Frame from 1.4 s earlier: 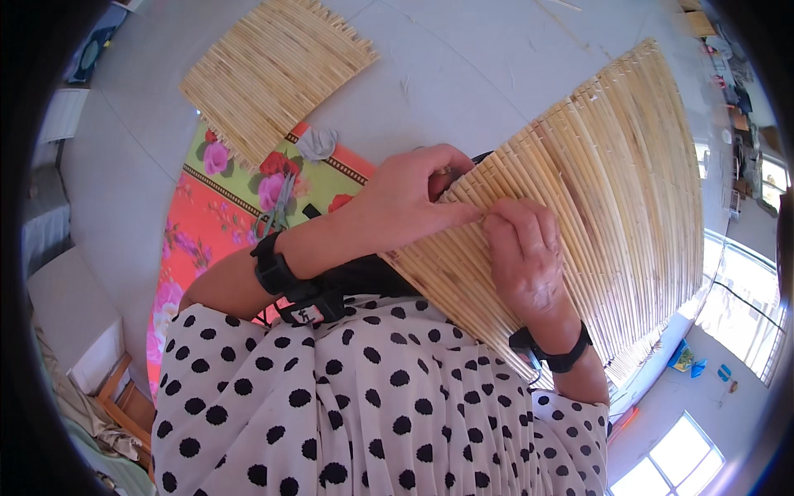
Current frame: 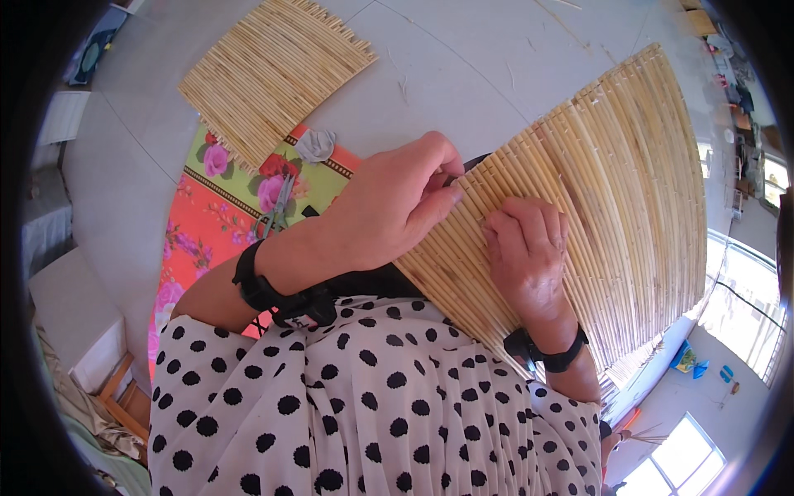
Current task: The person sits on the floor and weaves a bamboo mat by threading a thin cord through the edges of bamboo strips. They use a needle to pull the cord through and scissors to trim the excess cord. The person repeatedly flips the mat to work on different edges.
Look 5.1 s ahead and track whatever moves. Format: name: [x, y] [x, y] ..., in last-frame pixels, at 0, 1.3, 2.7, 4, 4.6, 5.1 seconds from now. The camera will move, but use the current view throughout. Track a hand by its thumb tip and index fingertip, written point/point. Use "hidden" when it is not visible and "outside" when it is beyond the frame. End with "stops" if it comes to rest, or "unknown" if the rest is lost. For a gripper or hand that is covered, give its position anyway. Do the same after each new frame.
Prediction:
large bamboo strip mat: [586, 217] [683, 310] [592, 223] [590, 207] stops
needle with thin cord: [454, 180] [656, 193] hidden hidden hidden hidden
left hand: [453, 196]/[450, 164] [642, 225]/[659, 187] [509, 180]/[515, 174] [511, 190]/[522, 183] [509, 199]/[515, 202] [506, 191]/[509, 195]
right hand: [491, 228]/[491, 214] [707, 272]/[705, 272] [524, 204]/[528, 196] [521, 218]/[519, 205] [513, 235]/[512, 220] [515, 230]/[515, 220]

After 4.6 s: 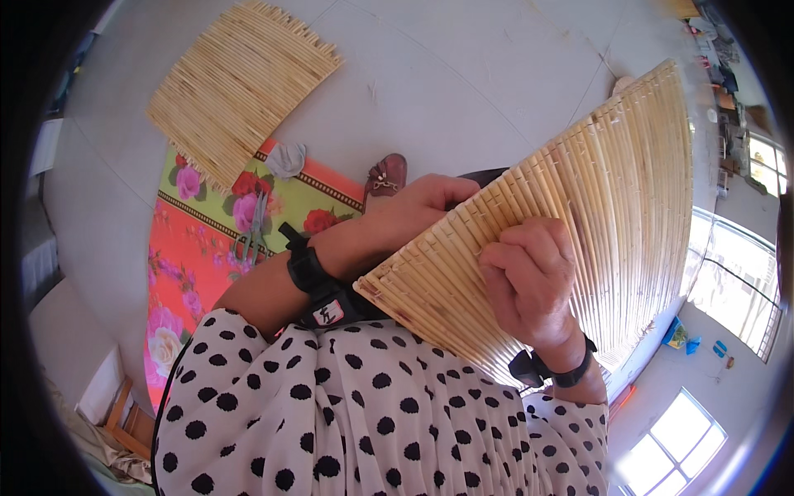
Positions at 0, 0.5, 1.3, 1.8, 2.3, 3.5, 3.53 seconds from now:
large bamboo strip mat: [568, 236] [570, 230] [570, 234] [576, 234] [586, 222] stops
needle with thin cord: hidden hidden hidden hidden [446, 203] [462, 237] [462, 237]
left hand: [485, 222]/[492, 221] [482, 212]/[486, 214] [474, 219]/[465, 223] [475, 209]/[470, 215] [429, 237]/[440, 229] [438, 247]/[455, 237] [437, 246]/[454, 237]

